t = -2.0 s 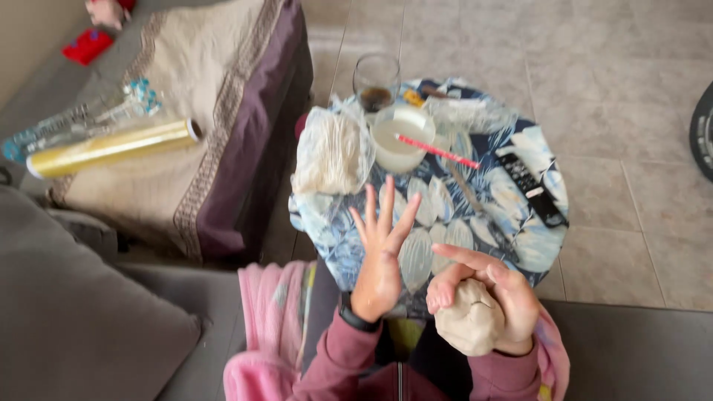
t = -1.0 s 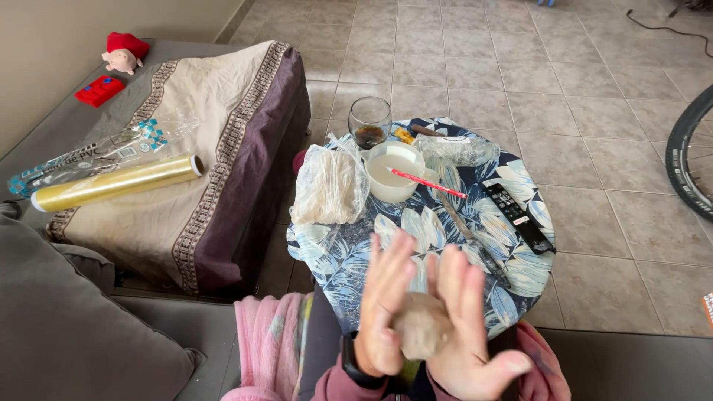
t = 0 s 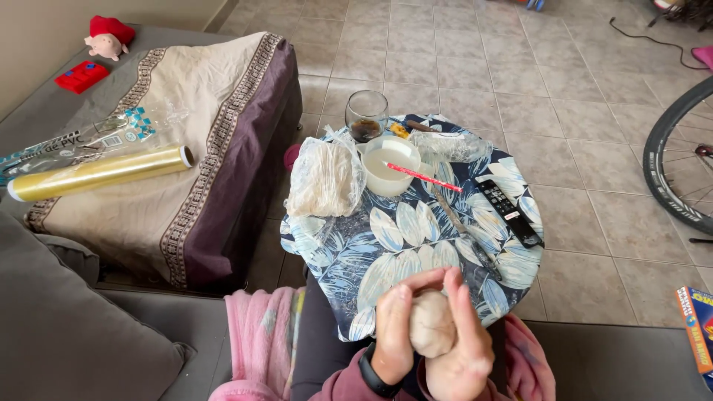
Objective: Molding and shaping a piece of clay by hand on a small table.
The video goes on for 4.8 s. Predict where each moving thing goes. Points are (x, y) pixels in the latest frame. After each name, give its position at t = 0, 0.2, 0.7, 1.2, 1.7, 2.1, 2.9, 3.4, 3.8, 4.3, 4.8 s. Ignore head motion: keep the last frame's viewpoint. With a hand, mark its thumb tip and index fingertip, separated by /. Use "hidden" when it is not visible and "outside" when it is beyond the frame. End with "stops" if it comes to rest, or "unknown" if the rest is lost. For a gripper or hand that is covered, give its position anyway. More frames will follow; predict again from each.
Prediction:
ball of beige clay: (432, 324) (428, 335) (415, 302) (438, 320) (427, 318) (423, 296) (426, 288) (400, 288) (376, 289) (437, 266) (422, 277)
left hand: (408, 292)/(441, 273) (417, 315)/(439, 305) (377, 268)/(427, 257) (434, 316)/(445, 269) (429, 302)/(439, 315) (413, 266)/(422, 300) (393, 257)/(420, 228) (317, 255)/(343, 222) (311, 256)/(349, 246) (324, 254)/(362, 239) (333, 259)/(371, 243)
right hand: (438, 324)/(459, 289) (451, 353)/(436, 312) (410, 323)/(396, 290) (492, 273)/(435, 230) (464, 274)/(438, 242) (445, 272)/(416, 263) (457, 253)/(436, 239) (380, 292)/(391, 263) (364, 279)/(372, 282) (452, 245)/(428, 225) (405, 280)/(408, 263)

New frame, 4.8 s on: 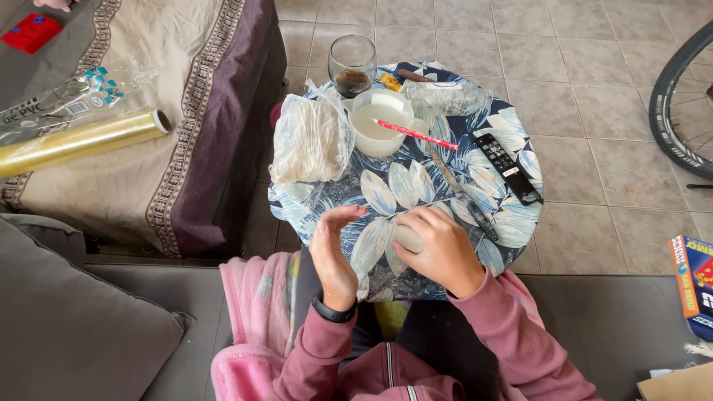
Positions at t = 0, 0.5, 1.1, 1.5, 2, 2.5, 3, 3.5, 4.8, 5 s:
ball of beige clay: (412, 237) (409, 283) (398, 268) (400, 277) (429, 298) (403, 254) (418, 277) (405, 290) (405, 275) (416, 281)
left hand: (316, 225)/(356, 205) (417, 289)/(424, 246) (352, 217)/(402, 196) (323, 257)/(352, 202) (454, 312)/(450, 280) (350, 230)/(396, 200) (415, 281)/(404, 208) (388, 260)/(410, 273) (416, 310)/(412, 231) (392, 298)/(391, 219)
right hand: (395, 240)/(397, 223) (424, 275)/(408, 235) (425, 290)/(402, 232) (411, 251)/(395, 266) (450, 228)/(417, 186) (436, 264)/(420, 225) (458, 264)/(404, 237) (489, 270)/(462, 224) (438, 290)/(416, 224) (436, 296)/(404, 264)

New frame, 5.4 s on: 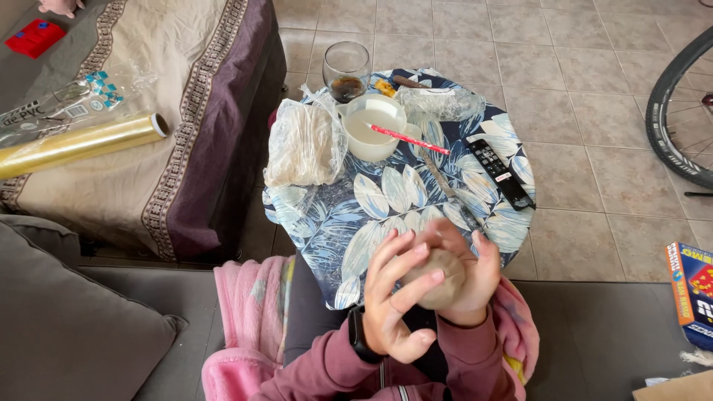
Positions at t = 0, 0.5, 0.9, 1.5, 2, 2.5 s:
ball of beige clay: (436, 278) (404, 316) (377, 275) (405, 287) (420, 313) (392, 282)
left hand: (437, 331)/(442, 273) (416, 319)/(429, 317) (345, 253)/(380, 254) (362, 280)/(389, 234) (439, 319)/(445, 299) (330, 257)/(398, 235)
right hand: (480, 238)/(441, 225) (463, 260)/(421, 226) (418, 279)/(406, 238) (411, 278)/(393, 280) (448, 240)/(409, 194) (388, 308)/(378, 256)

